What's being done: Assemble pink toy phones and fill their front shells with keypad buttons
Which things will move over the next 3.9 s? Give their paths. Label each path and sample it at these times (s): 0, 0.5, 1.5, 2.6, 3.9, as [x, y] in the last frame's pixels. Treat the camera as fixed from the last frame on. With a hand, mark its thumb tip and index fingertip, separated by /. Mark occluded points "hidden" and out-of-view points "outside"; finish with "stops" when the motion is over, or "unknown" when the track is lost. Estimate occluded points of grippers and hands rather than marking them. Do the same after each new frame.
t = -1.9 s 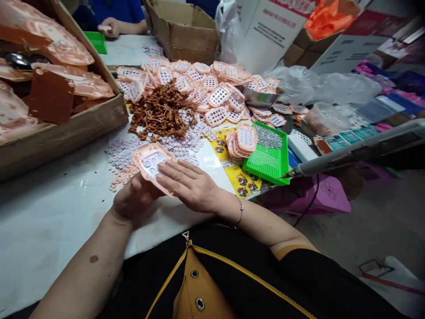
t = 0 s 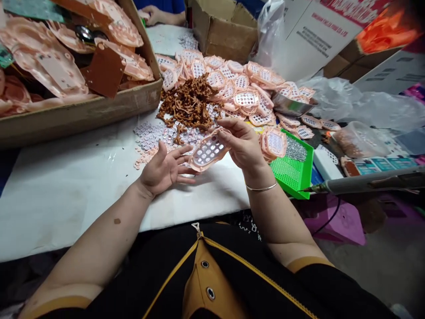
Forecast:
pink toy phone front shell: [211, 149] [134, 135] [156, 143] [161, 145] [163, 144]
left hand: [165, 139]/[195, 150] [130, 130]/[149, 126] [150, 137]/[161, 135] [154, 151]/[170, 136] [159, 143]/[170, 132]
right hand: [218, 132]/[219, 123] [186, 144]/[183, 141] [190, 146]/[190, 150] [174, 175]/[168, 166] [223, 139]/[218, 143]

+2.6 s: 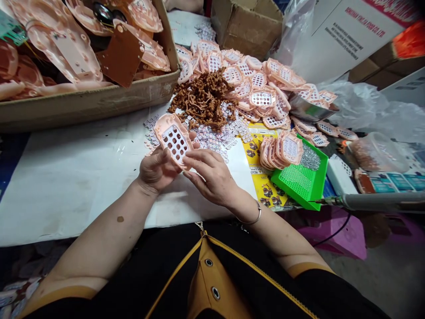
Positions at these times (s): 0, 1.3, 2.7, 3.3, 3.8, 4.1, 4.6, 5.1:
pink toy phone front shell: [175, 142] [177, 140] [190, 154] [254, 147] [244, 154] [246, 145] stops
white keypad button sheet: hidden [225, 149] [189, 151] [254, 147] [244, 154] [246, 145] stops
left hand: [170, 148]/[185, 132] [175, 140]/[184, 128] [179, 146]/[198, 147] [216, 159]/[212, 146] [247, 134]/[254, 129] [253, 122]/[252, 123] [214, 133]/[206, 119] [200, 148]/[199, 147]
right hand: [186, 174]/[179, 164] [239, 140]/[233, 144] [196, 191]/[189, 169] [253, 163]/[248, 153] [242, 170]/[237, 161] [244, 159]/[238, 153] [252, 96]/[247, 97] [257, 88]/[251, 92]

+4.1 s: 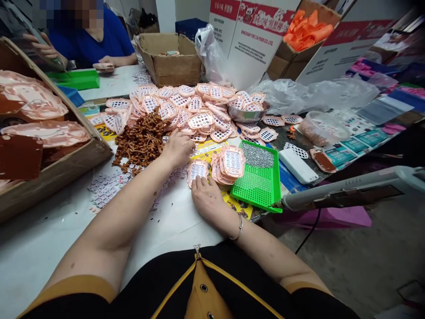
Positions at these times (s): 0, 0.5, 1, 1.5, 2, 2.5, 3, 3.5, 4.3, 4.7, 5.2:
pink toy phone front shell: hidden hidden hidden [112, 212] [109, 211] [114, 209] [115, 213] [122, 217] [116, 217] [45, 223] [50, 219]
white keypad button sheet: hidden hidden [141, 217] [142, 213] [142, 210] [141, 212] [130, 225] [124, 214] [117, 215] [46, 223] [53, 219]
left hand: [193, 152]/[195, 152] [140, 190]/[135, 175] [134, 207]/[140, 202] [114, 206]/[120, 204] [110, 210]/[124, 195] [119, 217]/[125, 187] [82, 205]/[123, 191] [90, 206]/[134, 196] [95, 203]/[121, 191] [0, 234]/[39, 203] [18, 226]/[48, 204]
right hand: [197, 188]/[193, 182] [180, 133]/[179, 133] [183, 124]/[183, 127] [137, 206]/[135, 192] [143, 210]/[149, 193] [153, 215]/[144, 228] [140, 221]/[129, 228] [128, 210]/[128, 203] [121, 233]/[116, 210] [140, 217]/[141, 210] [127, 221]/[133, 217]

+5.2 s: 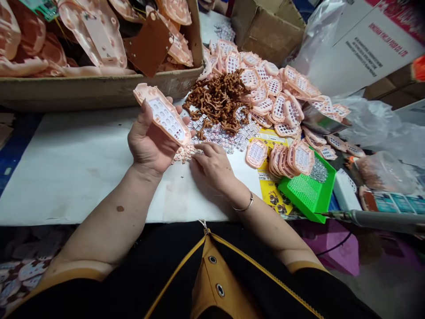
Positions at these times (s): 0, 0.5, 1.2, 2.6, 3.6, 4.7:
pink toy phone front shell: [163, 115] [165, 116] [197, 135] [196, 139] [263, 144] [259, 152]
white keypad button sheet: [165, 117] [166, 117] [198, 137] [196, 141] [264, 143] [259, 152]
left hand: [146, 104]/[164, 99] [153, 103]/[171, 102] [202, 148]/[200, 111] [202, 151]/[205, 111] [222, 149]/[220, 142] [220, 150]/[217, 145]
right hand: [192, 158]/[191, 158] [194, 158]/[192, 159] [215, 144]/[212, 153] [210, 151]/[206, 153] [261, 155]/[256, 148] [276, 106]/[278, 105]

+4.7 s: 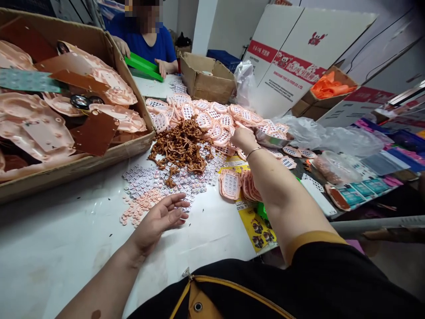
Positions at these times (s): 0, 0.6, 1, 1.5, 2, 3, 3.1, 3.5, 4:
pink toy phone front shell: hidden [209, 149] [164, 224] [127, 191] [129, 193] [152, 201] stops
left hand: [185, 207]/[185, 197] [179, 207]/[183, 196] [146, 202]/[182, 201] [71, 183]/[130, 171] [94, 179]/[117, 175] [133, 187]/[157, 183] [129, 184]/[157, 184] [124, 199]/[156, 184] [126, 195]/[156, 184]
right hand: [233, 140]/[234, 138] [221, 165]/[220, 166] [186, 208]/[175, 209] [171, 210]/[171, 211] [161, 212]/[160, 212] [153, 260]/[153, 227] [157, 256]/[153, 229] [194, 187]/[200, 183] [209, 182]/[206, 175]

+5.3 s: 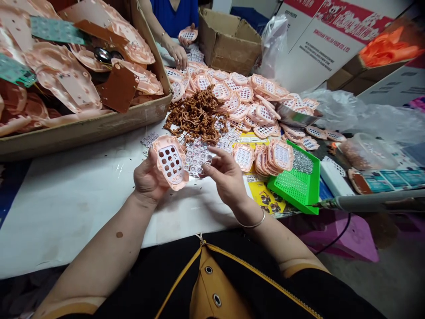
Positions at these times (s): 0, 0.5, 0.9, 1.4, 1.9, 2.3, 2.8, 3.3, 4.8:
pink toy phone front shell: [171, 162] [180, 169] [180, 174] [176, 168] [246, 155] stops
white keypad button sheet: [197, 160] [189, 166] [180, 175] [176, 167] [246, 152] [243, 155] stops
left hand: [156, 146]/[172, 142] [168, 154]/[182, 151] [171, 159]/[186, 154] [160, 147]/[184, 151] [174, 152]/[189, 148] [176, 152]/[188, 148] [178, 151]/[188, 148] [172, 151]/[183, 147] [147, 149]/[169, 135]
right hand: [202, 167]/[205, 150] [197, 161]/[194, 152] [184, 169]/[176, 165] [176, 202]/[174, 180] [244, 160]/[241, 158] [243, 119]/[244, 121] [241, 112]/[239, 114] [240, 111]/[240, 110] [202, 173]/[199, 166]

